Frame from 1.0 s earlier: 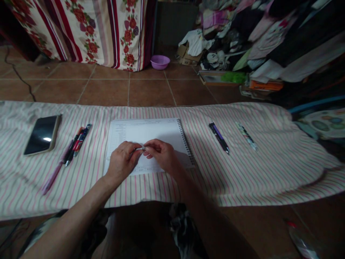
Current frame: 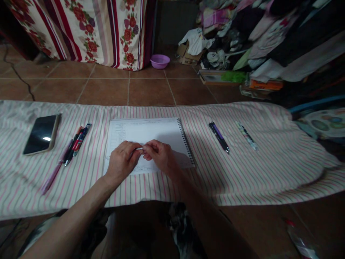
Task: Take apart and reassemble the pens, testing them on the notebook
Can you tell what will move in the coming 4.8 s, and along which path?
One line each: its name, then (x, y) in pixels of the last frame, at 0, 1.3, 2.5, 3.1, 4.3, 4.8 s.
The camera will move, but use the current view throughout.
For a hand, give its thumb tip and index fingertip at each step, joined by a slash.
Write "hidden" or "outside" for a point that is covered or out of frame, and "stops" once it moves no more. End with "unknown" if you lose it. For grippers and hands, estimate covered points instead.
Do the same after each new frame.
white pen: (140, 148) (136, 139) (130, 138) stops
left hand: (141, 151)/(141, 149) (142, 142)/(139, 138) (130, 141)/(130, 137) (128, 140)/(129, 136) (132, 141)/(132, 139) (133, 141)/(132, 139)
right hand: (144, 146)/(143, 149) (155, 135)/(155, 137) (144, 135)/(143, 133) (148, 132)/(147, 127) (151, 133)/(152, 146) (150, 131)/(153, 150)

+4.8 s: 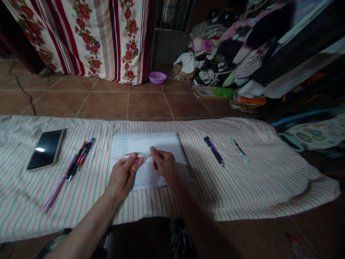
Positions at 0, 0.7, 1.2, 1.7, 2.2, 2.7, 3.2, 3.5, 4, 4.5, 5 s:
right hand: (151, 147)/(154, 165) (151, 148)/(152, 160) (146, 154)/(148, 153) (150, 150)/(152, 164) (150, 149)/(153, 160) (146, 156)/(147, 153) (148, 155)/(147, 156) (147, 155)/(147, 154) (146, 155)/(145, 153) (145, 155)/(145, 151) (145, 154)/(144, 148)

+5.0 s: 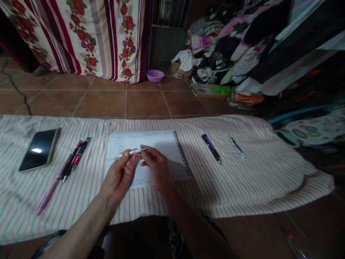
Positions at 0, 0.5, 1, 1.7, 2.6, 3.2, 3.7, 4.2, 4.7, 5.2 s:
white pen: (128, 153) (123, 153) (123, 153) (122, 155) (124, 156) (122, 158) (134, 151) (139, 152) (149, 160) (146, 161)
left hand: (128, 156)/(129, 151) (126, 155)/(126, 149) (126, 156)/(126, 150) (130, 154)/(129, 150) (132, 166)/(128, 158) (102, 169)/(115, 153) (104, 159)/(111, 159) (110, 161)/(114, 160) (114, 182)/(120, 175) (113, 184)/(119, 175)
right hand: (141, 152)/(141, 147) (140, 150)/(138, 145) (140, 150)/(139, 146) (143, 150)/(141, 147) (132, 160)/(129, 157) (126, 160)/(123, 158) (132, 153)/(132, 151) (131, 154)/(132, 153) (133, 164)/(137, 163) (129, 160)/(129, 160)

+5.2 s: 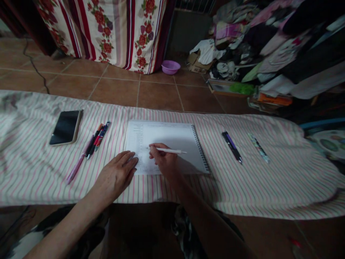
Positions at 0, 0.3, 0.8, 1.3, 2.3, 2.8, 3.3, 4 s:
left hand: (134, 168)/(138, 160) (134, 169)/(138, 161) (135, 167)/(139, 160) (135, 167)/(139, 160) (136, 165)/(139, 160) (139, 158)/(137, 158) (138, 156)/(134, 160) (138, 155)/(135, 159)
right hand: (151, 147)/(149, 147) (152, 148)/(150, 152) (149, 151)/(148, 155) (150, 151)/(148, 155) (151, 151)/(149, 155) (150, 152)/(149, 153) (150, 154)/(148, 156) (150, 153)/(149, 157)

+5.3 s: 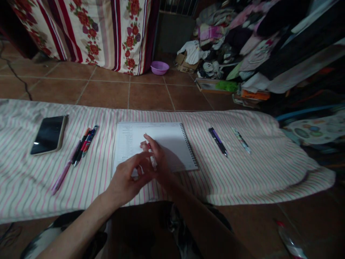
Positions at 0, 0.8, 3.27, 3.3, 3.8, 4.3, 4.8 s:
white pen: (151, 156) (164, 152) hidden hidden hidden hidden hidden
left hand: (152, 170)/(152, 155) (151, 167)/(156, 157) (134, 151)/(137, 149) (131, 151)/(135, 148) (90, 146)/(93, 145) (91, 145)/(91, 144) (89, 146)/(91, 146)
right hand: (145, 147)/(143, 136) (158, 143)/(156, 132) (204, 129)/(202, 124) (197, 129)/(195, 124) (144, 156)/(140, 152) (137, 161)/(132, 157) (138, 158)/(132, 155)

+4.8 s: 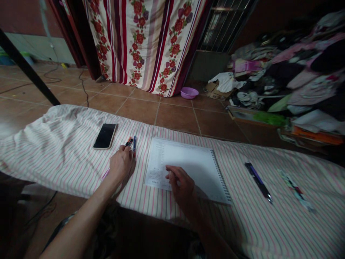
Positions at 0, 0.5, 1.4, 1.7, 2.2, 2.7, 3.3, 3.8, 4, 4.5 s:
blue patterned pen with red grip: (134, 147) (135, 148) (135, 148) (135, 148) (135, 148) (135, 148) (134, 147) (142, 149) (145, 155) (147, 159)
left hand: (132, 152)/(131, 152) (131, 154)/(131, 155) (116, 154)/(112, 155) (116, 157)/(113, 160) (114, 159)/(113, 160) (117, 155)/(115, 156) (136, 154)/(135, 153) (148, 155)/(144, 160) (153, 162)/(149, 165) (159, 163)/(157, 160)
right hand: (171, 173)/(166, 169) (168, 170)/(163, 166) (172, 171)/(166, 167) (171, 170)/(165, 167) (169, 170)/(164, 167) (168, 170)/(163, 166) (169, 170)/(164, 167) (167, 170)/(162, 167) (161, 170)/(158, 165) (163, 167)/(162, 164)

